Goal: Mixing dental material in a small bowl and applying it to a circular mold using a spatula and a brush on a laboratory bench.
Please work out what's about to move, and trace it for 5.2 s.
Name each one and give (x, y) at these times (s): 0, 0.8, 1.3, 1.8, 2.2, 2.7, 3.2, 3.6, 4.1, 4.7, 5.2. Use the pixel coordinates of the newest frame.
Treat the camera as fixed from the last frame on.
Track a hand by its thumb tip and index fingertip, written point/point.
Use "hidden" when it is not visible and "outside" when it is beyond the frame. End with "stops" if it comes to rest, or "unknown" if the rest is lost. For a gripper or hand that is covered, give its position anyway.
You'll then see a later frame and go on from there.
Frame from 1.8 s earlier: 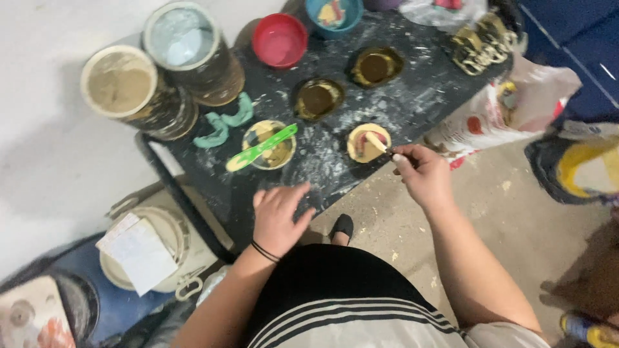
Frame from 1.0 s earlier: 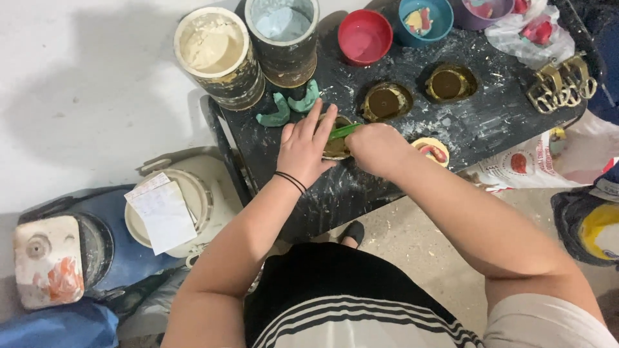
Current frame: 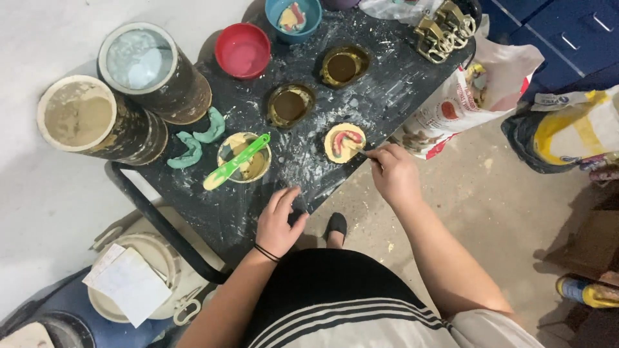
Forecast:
small metal spatula with dark handle: (366, 153) (367, 157) (367, 151) (366, 152) (366, 153) (366, 153) (373, 158) (375, 158) (368, 154) (369, 159) (356, 168)
right hand: (373, 160)/(368, 155) (375, 164)/(371, 156) (374, 159)/(372, 151) (372, 161)/(371, 153) (373, 159)/(371, 153) (373, 159)/(371, 153) (379, 165)/(377, 158) (383, 168)/(381, 161) (372, 161)/(371, 155) (378, 165)/(375, 158) (362, 176)/(358, 168)

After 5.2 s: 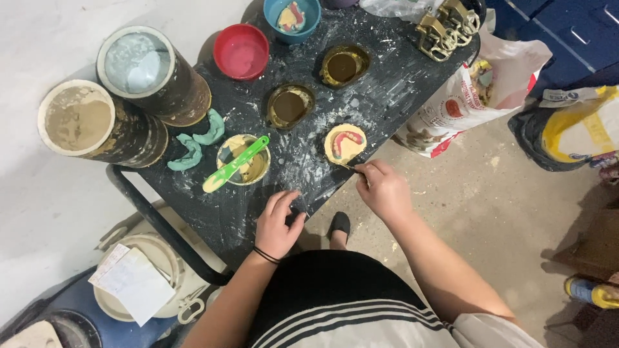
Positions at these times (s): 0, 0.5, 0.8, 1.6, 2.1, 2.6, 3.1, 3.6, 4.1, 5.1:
small metal spatula with dark handle: (356, 169) (360, 169) (367, 166) (376, 160) (367, 170) (273, 165) (272, 165) (378, 116) (383, 113) (375, 121)
left hand: (302, 214)/(296, 194) (302, 214)/(296, 194) (302, 215)/(296, 194) (301, 215)/(296, 194) (301, 216)/(296, 195) (279, 176)/(234, 127) (273, 171)/(233, 124) (288, 179)/(245, 127) (352, 174)/(320, 121) (317, 170)/(311, 134)
right hand: (362, 177)/(358, 169) (370, 176)/(366, 171) (377, 173)/(373, 166) (381, 167)/(377, 159) (373, 176)/(371, 170) (283, 170)/(278, 167) (285, 166)/(281, 163) (386, 119)/(386, 121) (388, 109)/(375, 111) (381, 126)/(373, 130)

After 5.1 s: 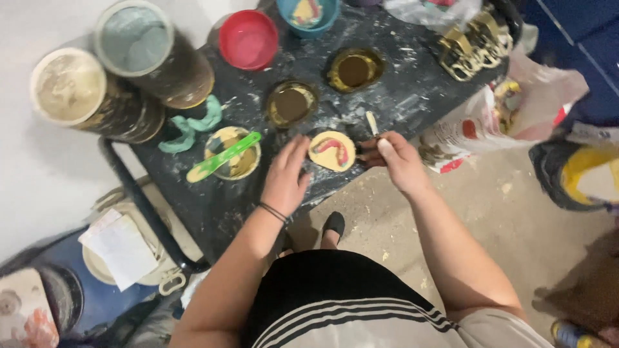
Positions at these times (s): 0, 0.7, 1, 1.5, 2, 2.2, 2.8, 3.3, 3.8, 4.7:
small metal spatula with dark handle: (376, 135) (298, 158) (262, 168) (374, 162) (362, 166) (363, 166) (367, 160) (369, 154) (371, 142) (287, 141)
left hand: (308, 175)/(307, 138) (237, 180)/(211, 133) (239, 181)/(210, 133) (303, 212)/(297, 195) (301, 211)/(295, 202) (300, 211)/(295, 202) (302, 211)/(296, 203) (303, 212)/(297, 204) (303, 213)/(298, 206) (265, 161)/(218, 122)
right hand: (382, 142)/(373, 144) (264, 149)/(271, 160) (269, 167)/(278, 163) (380, 166)/(380, 157) (372, 164)/(368, 164) (374, 164)/(370, 165) (380, 160)/(376, 159) (376, 154)/(374, 150) (379, 143)/(378, 140) (303, 145)/(292, 139)

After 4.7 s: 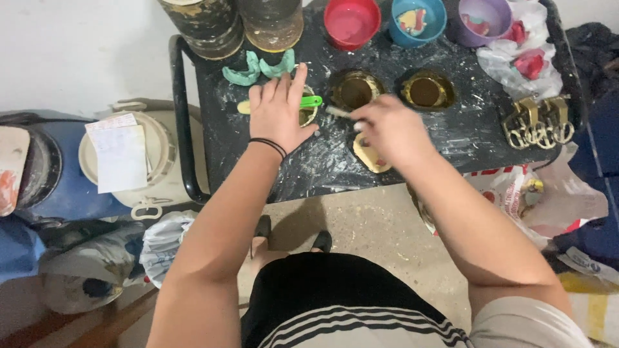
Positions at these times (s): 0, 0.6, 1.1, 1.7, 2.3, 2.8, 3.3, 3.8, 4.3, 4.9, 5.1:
small metal spatula with dark handle: (350, 116) (412, 162) (413, 180) (408, 176) (416, 175) (413, 179) (407, 174) (401, 180) (356, 142) (403, 110) (437, 157)
round plaster-filled mold with pink denture: (372, 153) (378, 151) (382, 151) (380, 153) (382, 152) (385, 152) (388, 153) (388, 153) (378, 157) stops
left hand: (316, 127)/(302, 66) (361, 168)/(377, 116) (373, 173)/(367, 123) (368, 180)/(359, 127) (365, 178)/(358, 127) (367, 177)/(361, 132) (369, 182)/(362, 135) (364, 179)/(360, 136) (308, 148)/(287, 99) (325, 140)/(314, 81) (361, 186)/(356, 130)
right hand: (363, 126)/(354, 116) (420, 172)/(417, 163) (423, 190)/(418, 182) (419, 185)/(413, 175) (427, 186)/(419, 174) (421, 186)/(416, 179) (418, 184)/(413, 177) (408, 189)/(403, 181) (365, 150)/(360, 141) (411, 125)/(411, 116) (440, 157)/(430, 160)

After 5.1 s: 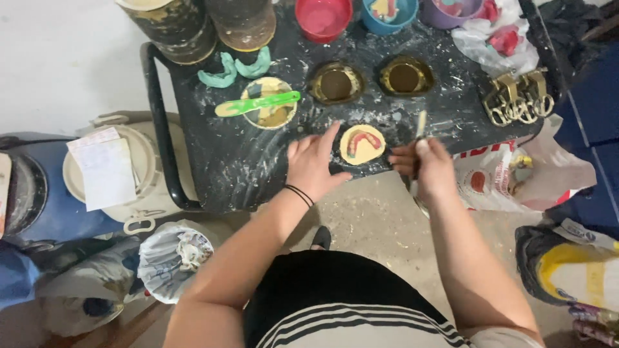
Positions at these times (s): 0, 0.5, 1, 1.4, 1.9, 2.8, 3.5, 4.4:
small metal spatula with dark handle: (419, 143) (388, 114) (343, 116) (303, 117) (374, 161) (374, 157) (387, 143) (280, 127)
left hand: (347, 179)/(336, 123) (333, 185)/(320, 140) (279, 134)/(267, 69) (282, 140)/(269, 76) (311, 188)/(309, 167) (308, 186)/(308, 169) (307, 188)/(305, 169) (270, 137)/(252, 75)
right hand: (422, 142)/(412, 147) (394, 120)/(386, 122) (299, 96)/(306, 109) (313, 117)/(313, 112) (382, 163)/(380, 158) (383, 157)/(380, 152) (393, 147)/(394, 142) (283, 126)/(290, 127)

